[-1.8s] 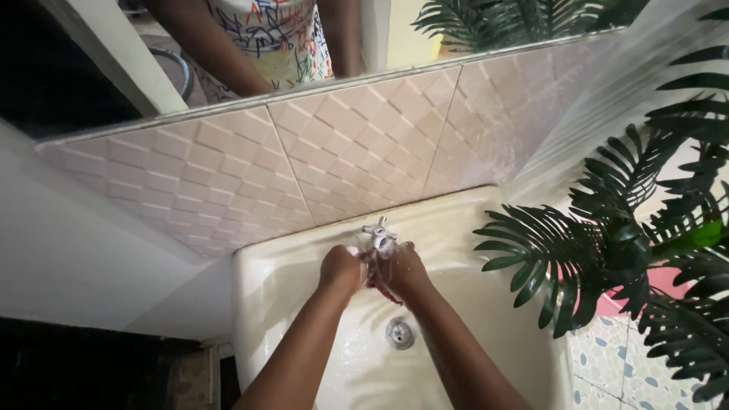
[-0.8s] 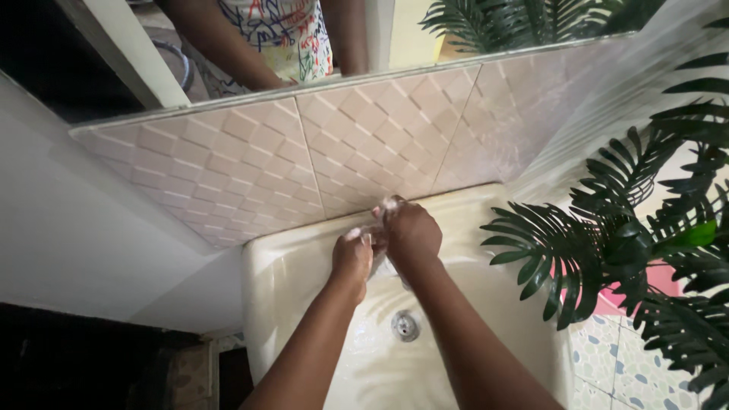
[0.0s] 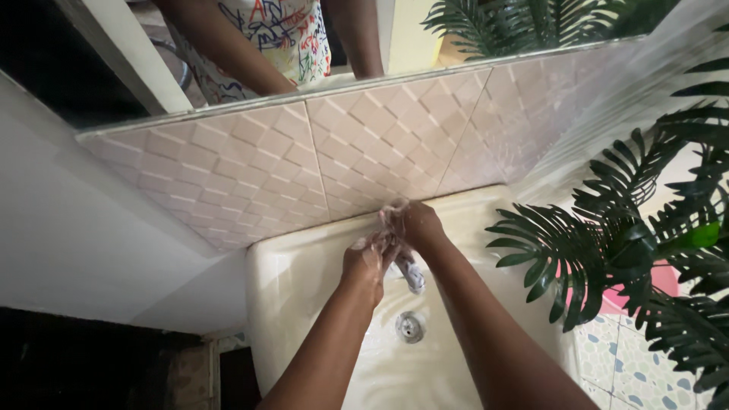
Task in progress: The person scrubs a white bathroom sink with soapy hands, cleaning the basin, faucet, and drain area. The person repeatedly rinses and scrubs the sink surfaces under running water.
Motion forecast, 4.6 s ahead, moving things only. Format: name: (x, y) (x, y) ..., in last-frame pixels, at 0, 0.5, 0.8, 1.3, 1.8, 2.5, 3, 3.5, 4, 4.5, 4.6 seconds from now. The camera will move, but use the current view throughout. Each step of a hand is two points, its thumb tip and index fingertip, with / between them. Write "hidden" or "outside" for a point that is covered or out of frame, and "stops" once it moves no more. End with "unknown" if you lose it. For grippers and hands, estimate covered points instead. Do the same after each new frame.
small pink soapy sponge: (393, 215) (390, 214) (396, 222) (393, 221) (398, 224) (409, 238) (418, 242) (417, 257) (432, 224) (434, 226) (469, 223)
left hand: (382, 234)/(387, 233) (375, 241)/(385, 231) (376, 241)/(385, 232) (378, 235)/(383, 232) (371, 223)/(384, 229) (394, 229)/(395, 223) (405, 227)/(395, 225) (398, 237)/(381, 224) (388, 256)/(386, 236) (389, 285)/(381, 233) (390, 287)/(381, 236)
right hand: (384, 215)/(391, 217) (391, 212)/(402, 209) (390, 237)/(387, 227) (384, 236)/(386, 218) (384, 237)/(387, 229) (415, 255)/(414, 240) (412, 249)/(429, 247) (422, 262)/(415, 261) (430, 246)/(444, 217) (442, 250)/(439, 227) (454, 240)/(456, 218)

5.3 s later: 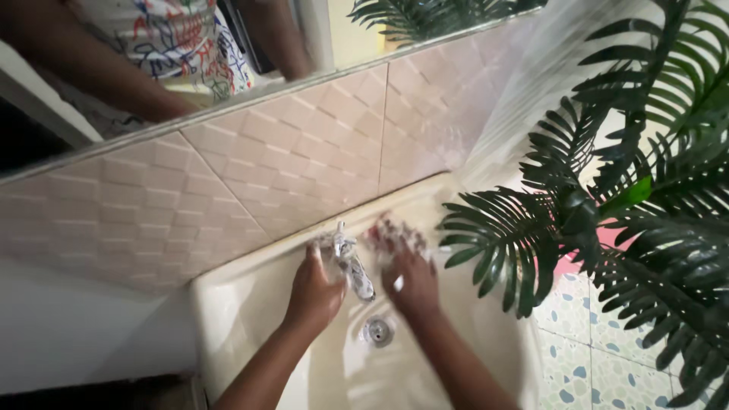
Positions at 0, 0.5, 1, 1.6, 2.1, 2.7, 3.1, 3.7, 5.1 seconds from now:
small pink soapy sponge: (385, 233) (417, 219) (391, 246) (279, 297) (273, 286) (275, 291) (280, 286) (294, 256) (329, 303)
left hand: (343, 284)/(317, 250) (336, 302)/(320, 262) (295, 335)/(292, 283) (268, 370)/(255, 306) (247, 350)/(204, 300) (254, 370)/(202, 290) (249, 364)/(196, 292) (244, 369)/(199, 296) (273, 361)/(276, 274)
right hand: (396, 260)/(393, 237) (418, 248)/(415, 218) (424, 268)/(415, 241) (278, 341)/(277, 309) (261, 330)/(262, 291) (267, 325)/(253, 294) (285, 309)/(271, 300) (277, 292)/(275, 296) (356, 323)/(324, 297)

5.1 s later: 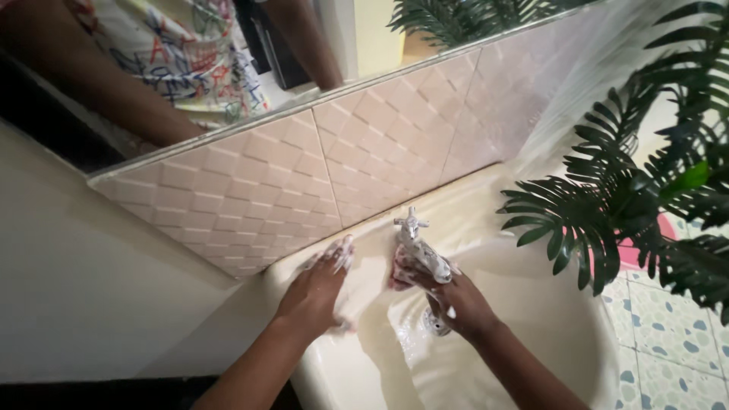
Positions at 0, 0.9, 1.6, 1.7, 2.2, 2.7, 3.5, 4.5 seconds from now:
small pink soapy sponge: (402, 273) (455, 186) (445, 190) (442, 192) (503, 219) (374, 329) (405, 380) (515, 305)
left hand: (351, 329)/(349, 249) (397, 269)/(385, 237) (385, 242)/(383, 238) (386, 245)/(382, 239) (398, 255)/(389, 233) (348, 331)/(353, 285) (340, 339)/(338, 294) (338, 334)/(336, 296)
right hand: (428, 292)/(399, 267) (470, 191)/(461, 177) (452, 199)/(449, 180) (447, 204)/(441, 185) (534, 249)/(514, 232) (404, 373)/(403, 343) (424, 386)/(414, 346) (522, 322)/(517, 289)

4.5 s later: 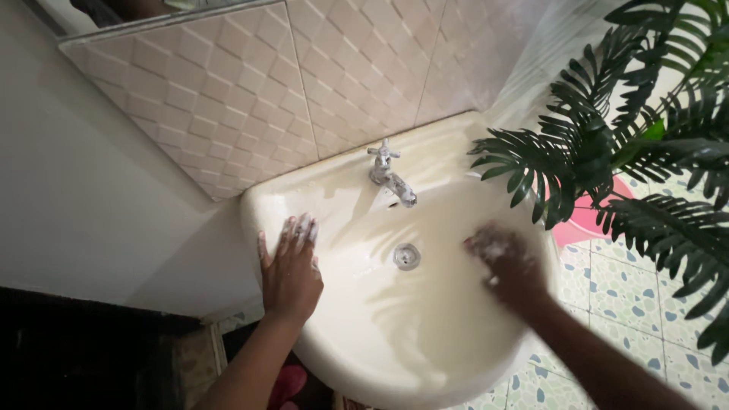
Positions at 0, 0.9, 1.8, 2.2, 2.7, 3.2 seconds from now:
small pink soapy sponge: (482, 243) (453, 220) (353, 321) (417, 287) (489, 270) (462, 319)
left hand: (311, 259)/(311, 223) (328, 291)/(311, 243) (315, 287)/(311, 241) (311, 283)/(310, 246) stops
right hand: (486, 259)/(484, 228) (433, 245)/(441, 211) (367, 349)/(354, 330) (408, 313)/(398, 289) (465, 304)/(459, 276) (454, 341)/(440, 325)

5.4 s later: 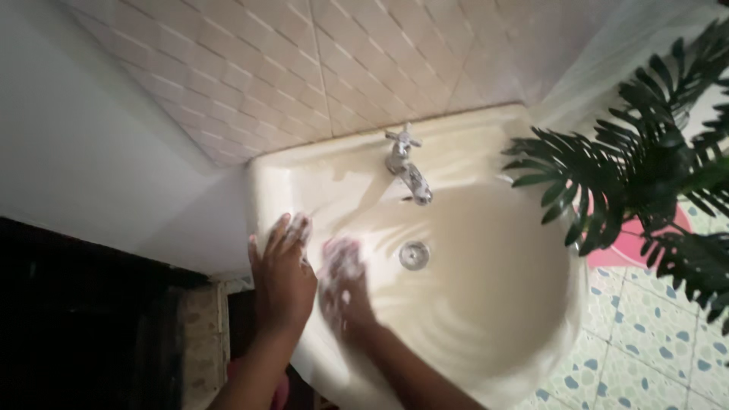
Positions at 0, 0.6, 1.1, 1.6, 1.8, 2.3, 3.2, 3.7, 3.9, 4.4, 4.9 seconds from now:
small pink soapy sponge: (339, 254) (341, 266) (288, 165) (328, 176) (321, 189) (476, 147) (445, 140) (455, 140) (438, 139) (433, 145) (432, 144)
left hand: (298, 257)/(305, 223) (281, 252)/(274, 208) (265, 238)/(237, 215) (306, 247)/(260, 200) (315, 249)/(284, 193) (366, 251)/(361, 173) (378, 239)/(377, 159) (377, 236)/(378, 159) (377, 237)/(378, 160) (375, 238)/(377, 159) (380, 236)/(382, 158)
right hand: (374, 283)/(360, 256) (344, 291)/(336, 262) (278, 200)/(271, 174) (325, 205)/(320, 178) (325, 227)/(308, 205) (454, 162)/(459, 138) (437, 154)/(447, 127) (444, 157)/(448, 134) (437, 158)/(421, 146) (420, 174)/(410, 142) (430, 167)/(423, 151)

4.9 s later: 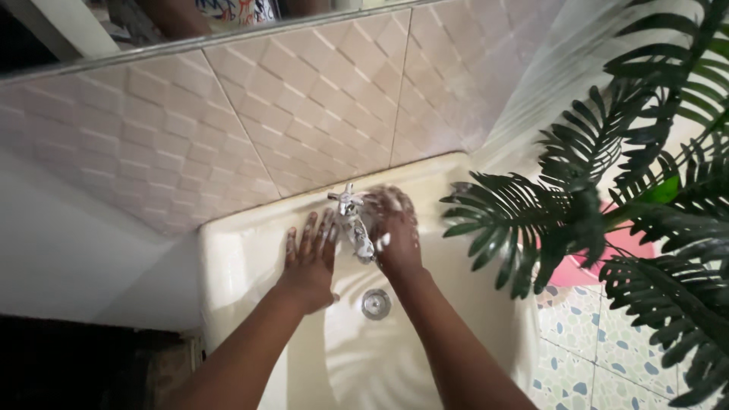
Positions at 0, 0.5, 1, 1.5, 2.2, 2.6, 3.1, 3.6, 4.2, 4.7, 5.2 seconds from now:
small pink soapy sponge: (382, 202) (453, 216) (465, 224) (296, 369) (302, 357) (428, 268) (393, 297) (397, 296) (395, 305) (392, 315) (377, 303)
left hand: (338, 300)/(332, 222) (337, 301)/(329, 222) (337, 299)/(330, 222) (320, 273)/(328, 221) (290, 354)/(268, 307) (267, 367)/(243, 323) (282, 378)/(263, 324) (353, 383)/(331, 330) (363, 379)/(360, 304) (364, 376)/(352, 301) (367, 375)/(358, 301)
right hand: (383, 223)/(374, 208) (448, 248)/(447, 217) (485, 273)/(481, 250) (423, 347)/(417, 309) outside/(333, 370) (421, 305)/(402, 269) (393, 330)/(387, 300) (398, 322)/(387, 300) (398, 326)/(400, 322) (388, 323)/(389, 315) (386, 331)/(382, 312)

